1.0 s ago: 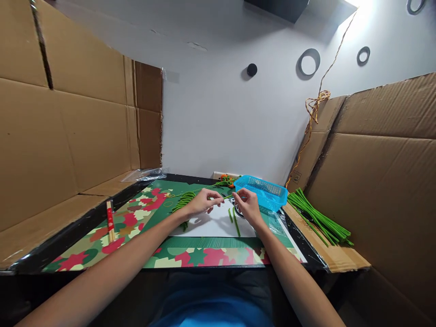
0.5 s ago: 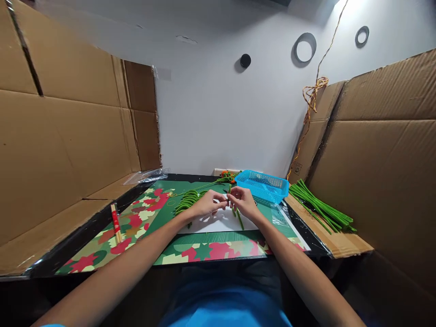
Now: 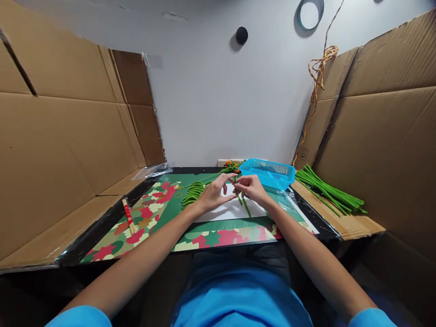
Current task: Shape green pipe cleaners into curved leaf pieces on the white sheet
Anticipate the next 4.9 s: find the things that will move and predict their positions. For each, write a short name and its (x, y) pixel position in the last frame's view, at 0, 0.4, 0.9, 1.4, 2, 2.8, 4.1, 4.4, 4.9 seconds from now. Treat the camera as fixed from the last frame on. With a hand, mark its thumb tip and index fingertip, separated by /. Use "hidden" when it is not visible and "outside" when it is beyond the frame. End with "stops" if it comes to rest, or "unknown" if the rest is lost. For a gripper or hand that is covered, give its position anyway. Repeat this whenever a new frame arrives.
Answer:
short green pipe cleaner piece: (235, 181) (236, 182) (230, 182) (231, 180) (230, 181) (231, 183) (228, 185) stops
left hand: (235, 194)/(238, 175) (236, 192)/(238, 179) (231, 183)/(232, 182) (229, 181)/(228, 183) (230, 180)/(228, 185) (232, 182)/(228, 185) (230, 183)/(223, 183) (230, 182)/(226, 184) (231, 185)/(227, 184)

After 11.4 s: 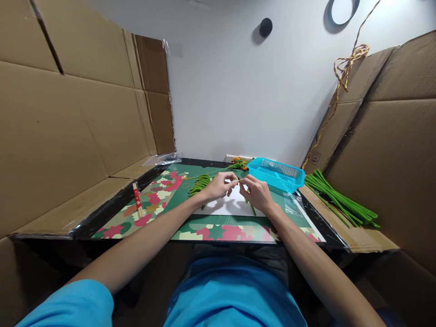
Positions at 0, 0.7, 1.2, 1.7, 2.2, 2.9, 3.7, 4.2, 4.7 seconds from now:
right hand: (241, 184)/(239, 187) (241, 183)/(238, 181) (238, 177)/(240, 185) (239, 176)/(241, 183) (241, 179)/(241, 185) (242, 173)/(244, 182) (244, 176)/(247, 184) (245, 180)/(248, 185) (245, 176)/(245, 182)

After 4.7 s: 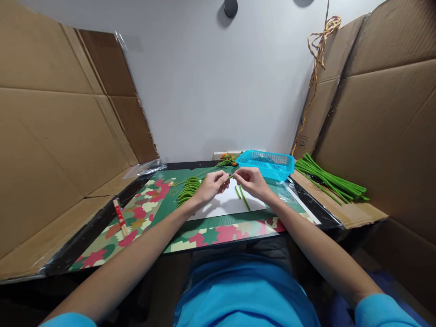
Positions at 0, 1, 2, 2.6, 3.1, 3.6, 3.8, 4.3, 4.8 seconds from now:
short green pipe cleaner piece: (232, 175) (232, 177) (231, 180) (226, 180) (226, 183) (214, 193) (213, 192) (213, 198) (213, 198)
long green pipe cleaner: hidden hidden hidden hidden hidden hidden hidden (316, 183) (298, 152)
left hand: (231, 174)/(227, 184) (235, 178)/(229, 181) (230, 182)/(226, 187) (224, 182)/(223, 184) (224, 184)/(223, 185) (212, 193)/(210, 195) (211, 194)/(209, 196) (211, 181)/(210, 186) (223, 178)/(228, 161)
right hand: (232, 175)/(234, 181) (231, 177)/(232, 182) (231, 182)/(234, 188) (230, 182)/(233, 188) (237, 176)/(240, 183) (263, 163)/(264, 170) (301, 160)/(302, 163) (318, 184)/(318, 186) (314, 158)/(314, 157)

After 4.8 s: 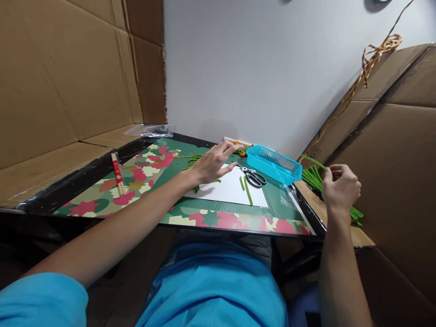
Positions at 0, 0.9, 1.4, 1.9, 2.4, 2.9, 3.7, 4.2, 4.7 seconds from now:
long green pipe cleaner: (314, 161) (251, 146) (257, 146) (254, 152) (252, 168) stops
left hand: (235, 164)/(245, 147) (231, 150)/(232, 154) (248, 166)/(246, 168) (249, 179)/(247, 180) (254, 183)/(249, 187) (255, 181)/(252, 187) (259, 185)/(253, 190) stops
right hand: (328, 171)/(328, 170) (260, 152)/(256, 160) (257, 157)/(251, 154) (258, 152)/(253, 160) (256, 153)/(251, 158) (256, 155)/(251, 160) (255, 154)/(250, 160) (257, 153)/(251, 159) (257, 150)/(254, 154)

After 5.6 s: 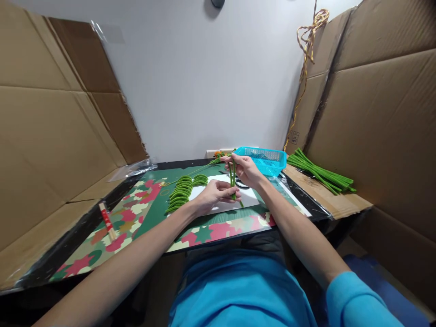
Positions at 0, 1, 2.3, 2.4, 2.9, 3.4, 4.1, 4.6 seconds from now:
left hand: (240, 189)/(238, 194) (241, 197)/(238, 200) (240, 199)/(238, 201) (240, 199)/(239, 201) (240, 198)/(240, 200) (241, 199)/(240, 201) (243, 199)/(242, 204) (238, 188)/(237, 195)
right hand: (230, 154)/(227, 160) (229, 157)/(227, 165) (232, 153)/(225, 165) (233, 152)/(226, 165) (232, 155)/(227, 164) (233, 160)/(230, 163) (233, 156)/(231, 162) (228, 162)/(228, 173)

